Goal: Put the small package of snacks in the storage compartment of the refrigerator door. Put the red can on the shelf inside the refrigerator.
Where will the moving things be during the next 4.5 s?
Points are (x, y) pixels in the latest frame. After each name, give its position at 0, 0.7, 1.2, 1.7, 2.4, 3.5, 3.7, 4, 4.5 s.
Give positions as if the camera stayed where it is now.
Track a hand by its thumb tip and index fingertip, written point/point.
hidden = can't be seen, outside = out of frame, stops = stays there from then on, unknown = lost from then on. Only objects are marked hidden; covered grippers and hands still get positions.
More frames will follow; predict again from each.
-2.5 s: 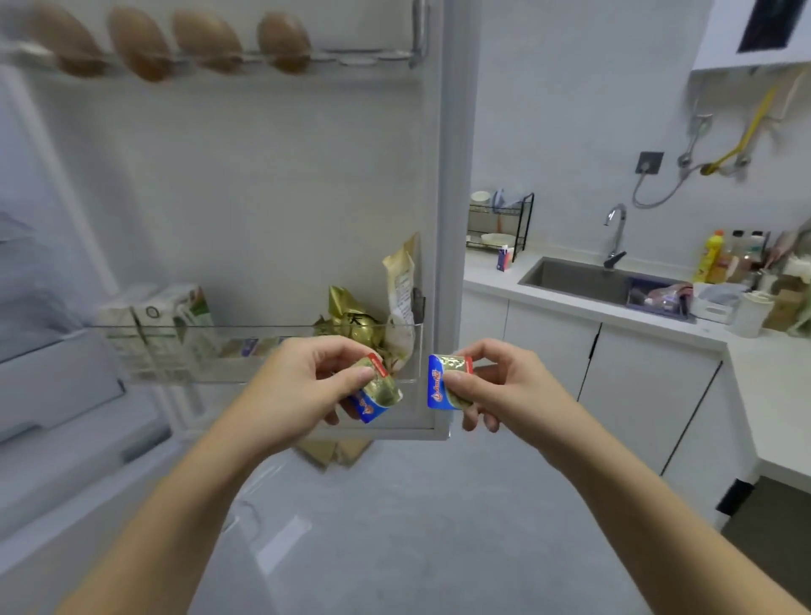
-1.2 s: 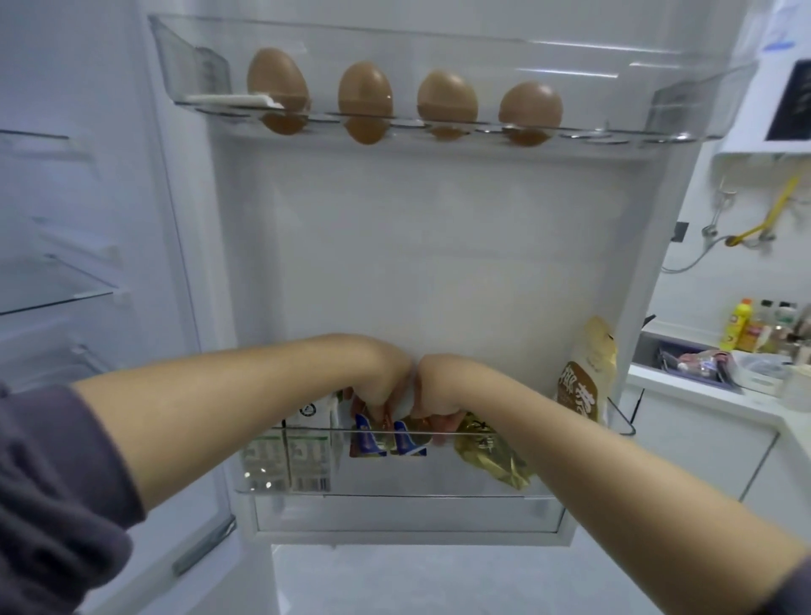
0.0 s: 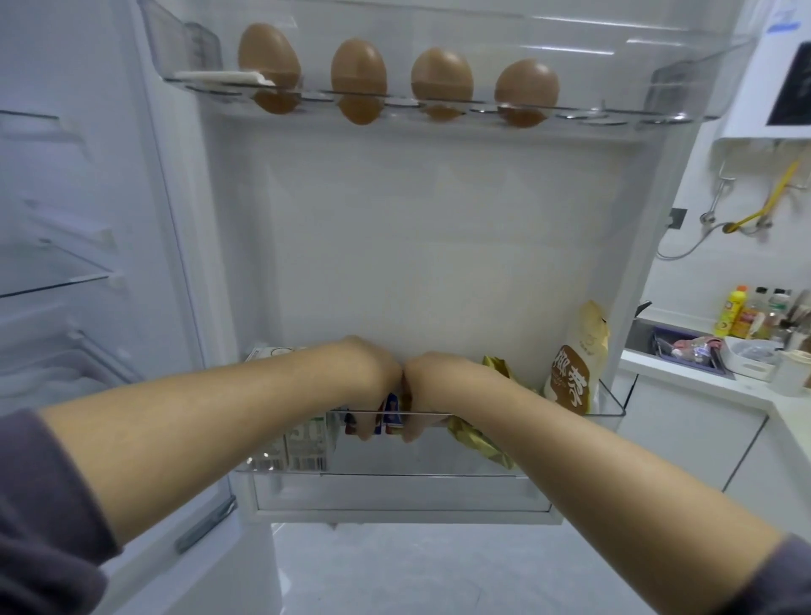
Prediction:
left hand: (372, 437)/(382, 417) (393, 364)/(389, 312) (767, 461)/(780, 277) outside unknown
right hand: (404, 438)/(404, 406) (421, 360)/(419, 306) (745, 451)/(805, 313) outside unknown

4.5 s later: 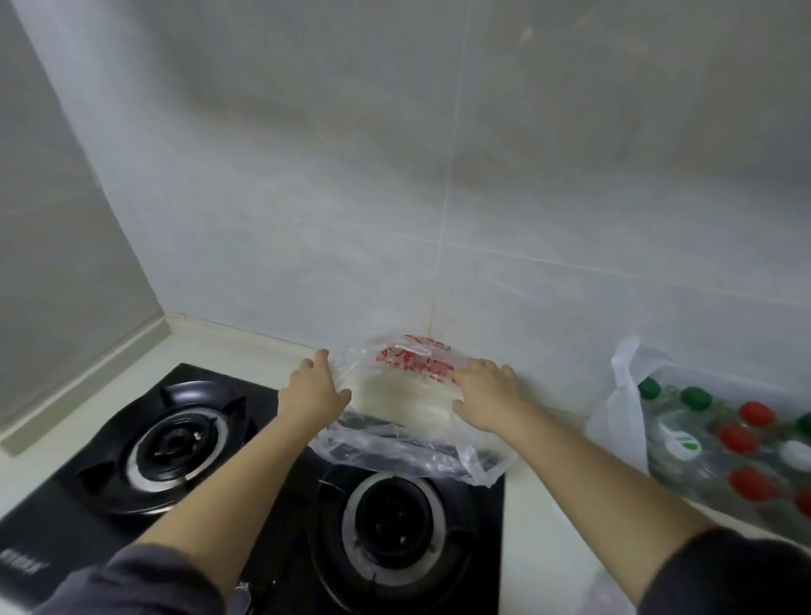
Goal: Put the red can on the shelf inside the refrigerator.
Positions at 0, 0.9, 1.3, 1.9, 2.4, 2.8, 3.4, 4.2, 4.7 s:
left hand: (348, 389)/(323, 353) (712, 600)/(654, 503) outside outside/(616, 580) outside/(661, 601) (656, 571)/(642, 561) (644, 526)/(665, 569) outside outside
right hand: (459, 399)/(455, 380) (758, 596)/(739, 531) outside outside outside outside outside/(785, 594) outside outside

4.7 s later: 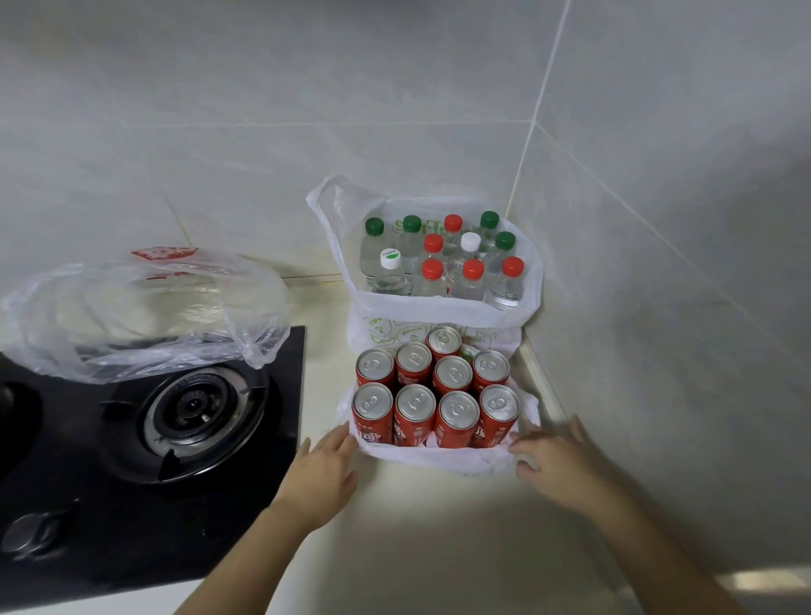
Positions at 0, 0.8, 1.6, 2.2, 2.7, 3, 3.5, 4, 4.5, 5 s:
red cola can: (373, 413) (371, 413) (349, 366) (297, 505) (307, 513) (303, 511) (312, 508) (265, 466) outside hidden
red cola can: (495, 415) (497, 414) (501, 368) (366, 492) (375, 490) (377, 486) (383, 482) (357, 445) (143, 316) outside
left hand: (353, 471)/(361, 432) (385, 427)/(358, 397) (377, 385)/(346, 338) (316, 531)/(300, 477) (328, 541)/(310, 487) (328, 538)/(304, 485) (334, 549)/(308, 494) (302, 504)/(272, 464) (39, 439)/outside unknown
right hand: (515, 458)/(503, 448) (482, 429)/(508, 391) (476, 384)/(495, 334) (354, 515)/(357, 457) (366, 515)/(366, 462) (363, 513)/(372, 452) (361, 526)/(379, 457) (331, 495)/(345, 439) (111, 402)/(123, 314) outside

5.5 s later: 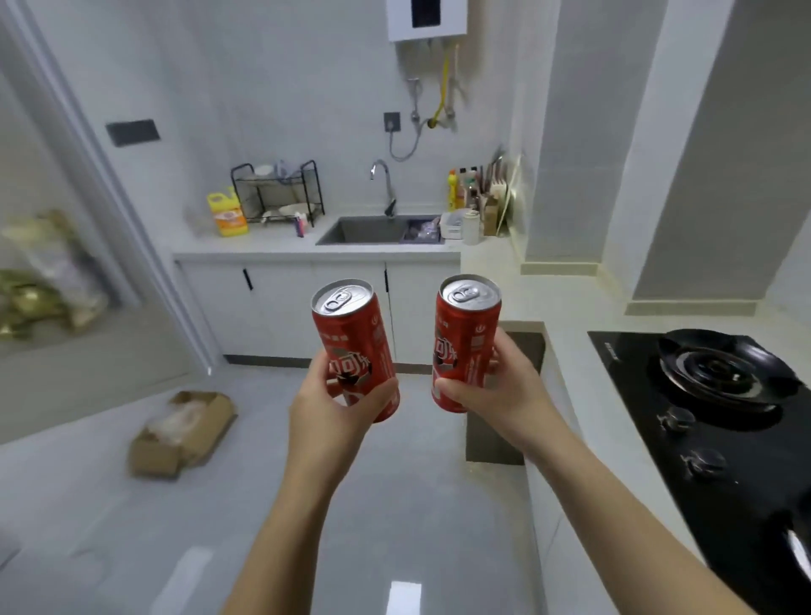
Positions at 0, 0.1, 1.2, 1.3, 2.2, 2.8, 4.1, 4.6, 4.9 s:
red cola can: (356, 350) (287, 358) outside outside outside hidden outside outside outside
red cola can: (464, 342) (386, 346) outside outside outside outside outside outside outside
left hand: (394, 382)/(353, 337) (333, 389)/(295, 349) outside outside outside unknown
right hand: (429, 381)/(457, 327) (366, 385)/(390, 330) outside outside outside outside outside outside outside

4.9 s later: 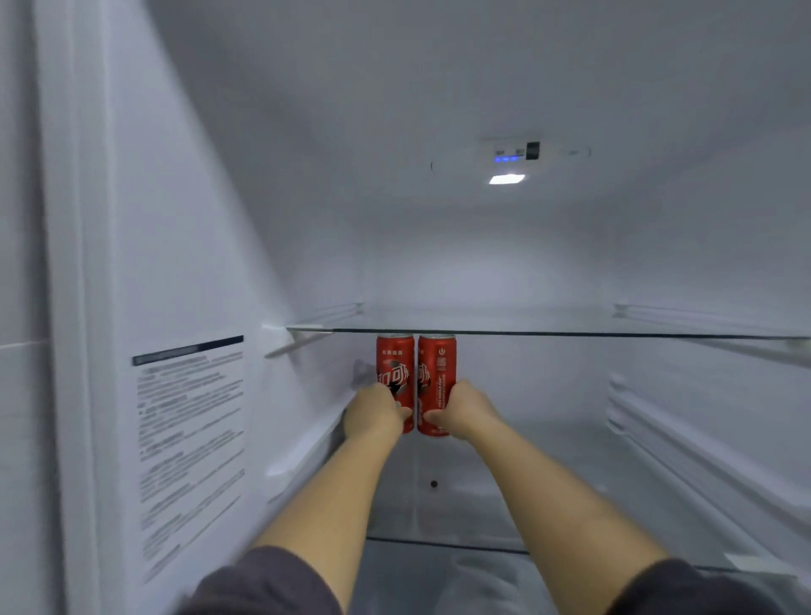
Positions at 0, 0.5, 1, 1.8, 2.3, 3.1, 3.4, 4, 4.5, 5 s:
red cola can: (395, 380) (392, 372) (389, 372) (383, 372) (379, 378) (379, 378) hidden hidden hidden hidden
red cola can: (436, 383) (427, 376) (424, 375) (417, 375) (415, 382) (415, 382) hidden hidden hidden hidden
left hand: (406, 407)/(387, 402) (402, 399)/(384, 394) (385, 396)/(382, 396) (375, 397)/(375, 395) (423, 422)/(393, 391) unknown
right hand: (423, 414)/(446, 396) (413, 404)/(436, 391) (421, 405)/(436, 390) (410, 408)/(427, 393) (449, 431)/(473, 394) unknown

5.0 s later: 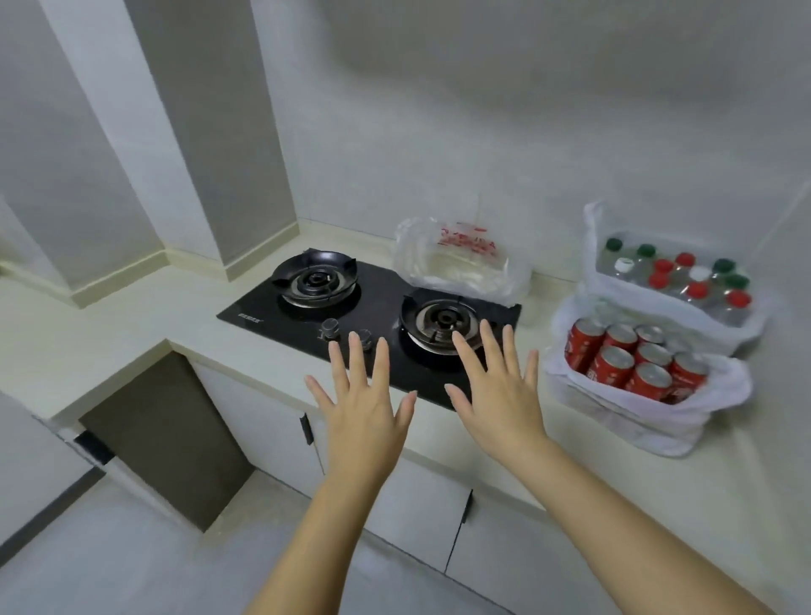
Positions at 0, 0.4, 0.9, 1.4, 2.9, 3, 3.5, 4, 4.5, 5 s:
red cola can: (583, 344) (583, 344) (583, 344) (585, 343) (525, 397) (523, 398) (519, 396) (512, 403) (512, 407) (512, 280)
red cola can: (610, 368) (610, 368) (610, 368) (609, 365) (566, 401) (567, 402) (567, 403) (561, 411) (561, 414) (582, 286)
left hand: (412, 385)/(379, 335) (526, 358)/(504, 316) (588, 340)/(595, 313) (592, 345)/(585, 323) (540, 403)/(521, 378) (537, 404)/(518, 378) (541, 415)/(511, 375) (521, 433)/(509, 393) (525, 435)/(511, 401) (528, 314)/(506, 281)
right hand: (448, 379)/(460, 327) (572, 350)/(587, 312) (603, 366)/(616, 329) (599, 373)/(611, 340) (556, 406)/(568, 357) (557, 406)/(569, 358) (556, 414)/(574, 370) (546, 434)/(558, 416) (539, 431)/(553, 414) (550, 314)/(574, 279)

